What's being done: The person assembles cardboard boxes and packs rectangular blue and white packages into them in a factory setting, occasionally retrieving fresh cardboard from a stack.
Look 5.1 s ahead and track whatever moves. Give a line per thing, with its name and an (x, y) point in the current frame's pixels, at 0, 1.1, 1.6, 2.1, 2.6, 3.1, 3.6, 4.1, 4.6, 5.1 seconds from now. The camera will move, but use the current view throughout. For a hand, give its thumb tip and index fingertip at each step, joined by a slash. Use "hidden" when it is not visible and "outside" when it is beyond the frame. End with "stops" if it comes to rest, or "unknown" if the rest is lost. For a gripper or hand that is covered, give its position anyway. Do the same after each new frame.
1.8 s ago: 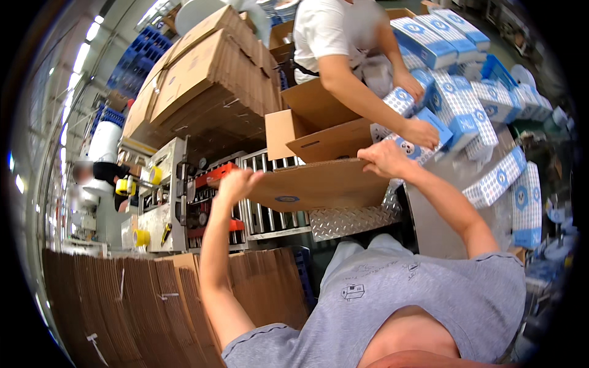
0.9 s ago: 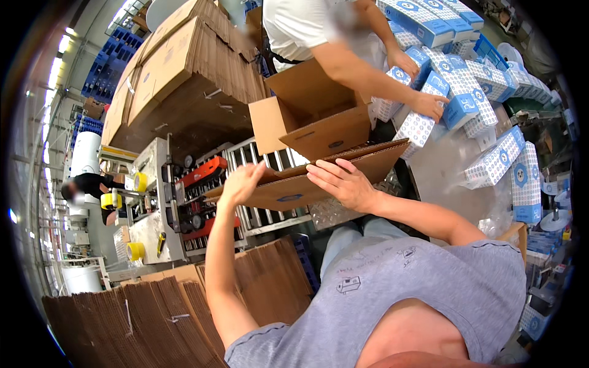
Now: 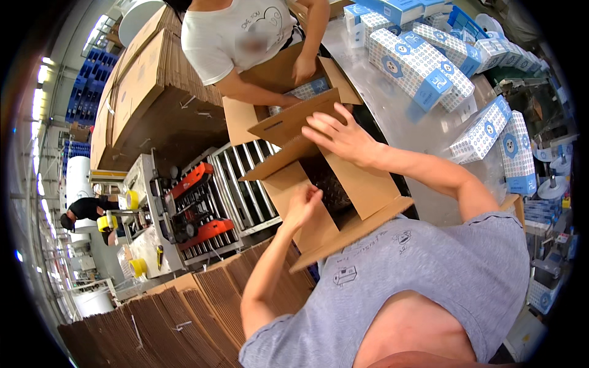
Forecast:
brown cardboard box: (327, 193) (326, 168) (348, 171) (341, 167) stops
blue and white package: hidden (365, 85) (365, 85) (403, 81) (404, 73) (359, 136) (335, 196) (357, 193) (391, 158) (391, 158)
blue and white package: hidden (448, 62) (448, 62) (448, 62) (446, 71) (438, 88) (399, 62) (348, 164) (380, 140) (380, 140)
blue and white package: hidden hidden (465, 42) (465, 42) (465, 42) (465, 42) (465, 42) (465, 42) (402, 61) (448, 33)
blue and white package: hidden hidden hidden hidden hidden hidden hidden (463, 68) (463, 68) (461, 84)
left hand: (320, 195)/(318, 192) (267, 191)/(276, 186) (280, 201)/(278, 194) (397, 102)/(405, 72) (377, 82)/(405, 59) (317, 161)/(308, 126) (344, 200)/(342, 181) (350, 206)/(349, 192) (380, 96)/(375, 64) (382, 74)/(387, 40)
right hand: (333, 143)/(309, 131) (286, 227)/(284, 212) (408, 122)/(410, 119) (415, 111)/(406, 77) (436, 121)/(444, 93) (438, 103)/(434, 78) (432, 67)/(409, 59) (343, 181)/(338, 179) (390, 93)/(380, 68) (454, 90)/(442, 62)

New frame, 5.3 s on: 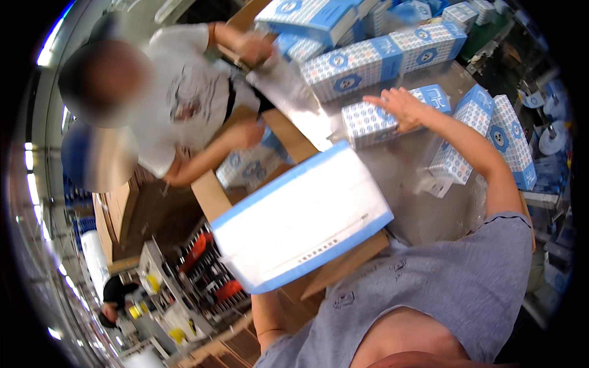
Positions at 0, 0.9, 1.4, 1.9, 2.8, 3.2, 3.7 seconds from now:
blue and white package: (300, 219) (348, 254) (338, 246) stops
blue and white package: (394, 115) (322, 207) (331, 225) stops
small clear plastic packet: hidden hidden hidden (472, 175) (445, 198) (321, 209) (308, 209)
left hand: (273, 242)/(258, 214) (327, 241)/(321, 223) (318, 212)/(321, 211) (447, 216)/(457, 208) (449, 210)/(446, 188) (335, 215)/(327, 205) (316, 213)/(313, 215)
right hand: (398, 129)/(367, 99) (320, 211)/(299, 215) (406, 203)/(403, 201) (469, 161)/(474, 151) (443, 200)/(445, 198) (465, 198)/(468, 192) (458, 192)/(460, 193)

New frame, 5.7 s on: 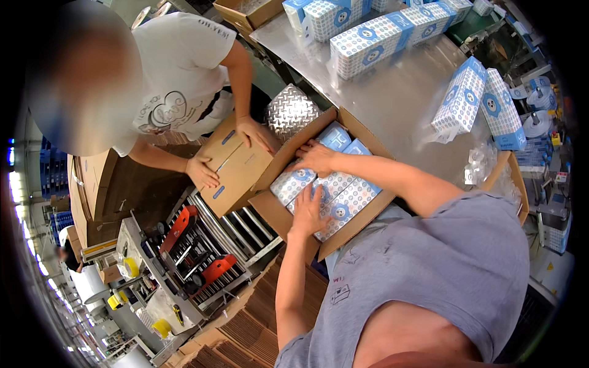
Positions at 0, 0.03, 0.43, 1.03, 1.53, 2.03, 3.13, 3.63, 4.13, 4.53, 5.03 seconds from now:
brown cardboard box: (322, 184) (322, 184) (330, 182) (332, 180) (334, 187) (317, 194) (177, 254) (170, 312) (170, 312) (170, 312) hidden
blue and white package: (329, 182) (329, 182) (332, 168) (332, 168) hidden hidden hidden hidden hidden hidden hidden
blue and white package: (308, 167) (308, 167) (314, 149) (314, 149) hidden hidden hidden hidden hidden hidden hidden
left hand: (327, 214)/(315, 184) (324, 212)/(312, 184) (282, 211)/(262, 202) (308, 179)/(299, 173) (353, 256)/(346, 231) (285, 200)/(274, 191) (190, 231)/(184, 229) outside unknown
right hand: (318, 166)/(288, 171) (318, 168)/(289, 171) (374, 51)/(348, 22) (365, 146)/(358, 139) (356, 167)/(343, 161) (358, 155)/(356, 140) (193, 222)/(196, 207) (275, 223)/(275, 222) (288, 253)/(283, 251) (293, 216)/(291, 216) (195, 286)/(179, 265)

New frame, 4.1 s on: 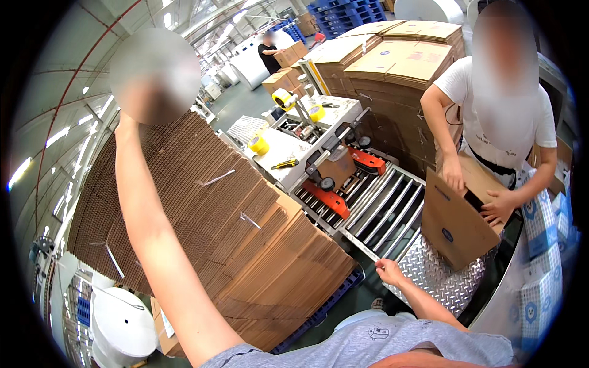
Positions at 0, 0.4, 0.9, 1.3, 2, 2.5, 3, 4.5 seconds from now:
brown cardboard box: hidden (98, 143) (365, 64) (443, 269) (440, 267) (449, 302) (423, 272) (450, 313)
left hand: (150, 89)/(148, 81) (76, 145)/(72, 144) (475, 191)/(474, 174) (422, 224)/(411, 216) (394, 209)/(396, 201) (428, 328)/(435, 321) (398, 244)/(412, 230) (517, 332)/(543, 312)
right hand: (377, 269)/(377, 264) (418, 267)/(416, 265) (460, 206)/(472, 192) (475, 283)/(482, 275) (468, 330)/(474, 333) (475, 303)/(485, 286) (493, 297)/(481, 294) (478, 367)/(504, 341)

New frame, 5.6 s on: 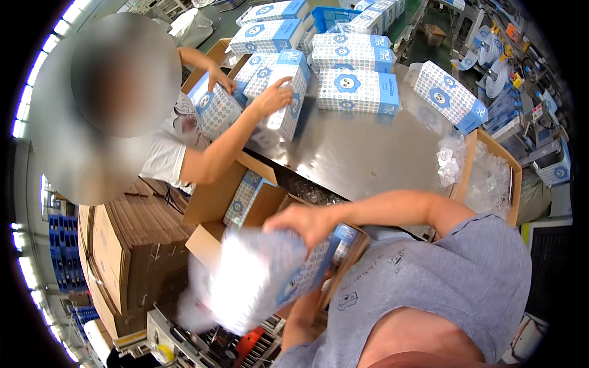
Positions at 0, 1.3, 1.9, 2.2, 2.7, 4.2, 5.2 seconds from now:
blue and white package: (267, 276) (339, 214) stops
blue and white package: (357, 92) (361, 151) (366, 126) (335, 202) (351, 246) (342, 257) (342, 257)
blue and white package: (353, 59) (353, 59) (388, 96) (374, 99) (279, 202) (338, 235) (338, 235)
left hand: (333, 269)/(325, 251) (349, 169)/(360, 140) (347, 144)/(361, 106) (313, 240)/(287, 216) (348, 255)/(343, 234) (320, 224)/(316, 218) (324, 208)/(321, 201)
right hand: (299, 262)/(268, 243) (365, 101)/(359, 90) (393, 118)/(366, 86) (378, 108)/(363, 76) (343, 198)/(310, 140) (451, 151)/(451, 133) (430, 154)/(425, 143)

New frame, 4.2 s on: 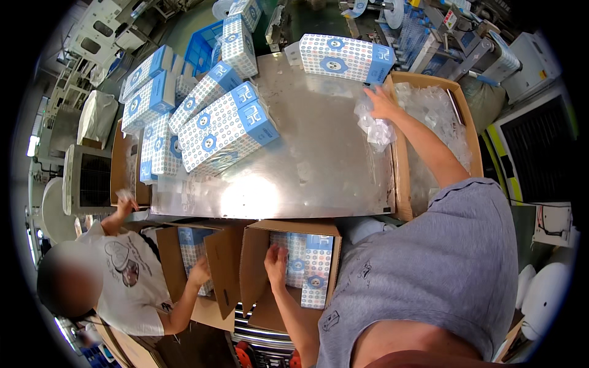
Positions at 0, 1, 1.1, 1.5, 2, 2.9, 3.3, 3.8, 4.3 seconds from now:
blue and white package: (216, 112) (216, 112) (216, 112) (216, 112) (216, 112) (227, 160) (76, 199) (227, 312) (272, 308)
blue and white package: hidden (232, 44) (232, 44) (232, 44) (232, 44) (232, 44) (197, 151) (175, 162) (260, 286)
small clear plastic packet: hidden (332, 122) (335, 120) (334, 124) (267, 259) hidden hidden hidden hidden
left hand: (281, 249)/(277, 244) (266, 246)/(262, 240) (270, 250)/(266, 244) (277, 260)/(272, 255) (301, 272)/(294, 268) (272, 174)/(253, 146) (208, 259)/(173, 241) (285, 297)/(263, 289) (314, 284)/(296, 272)
right hand: (372, 109)/(364, 91) (352, 123)/(341, 116) (350, 120)/(340, 114) (334, 129)/(327, 122) (277, 269)/(257, 259) (205, 123)/(193, 115) (210, 157)/(181, 162) (175, 156)/(155, 142) (284, 287)/(267, 292)

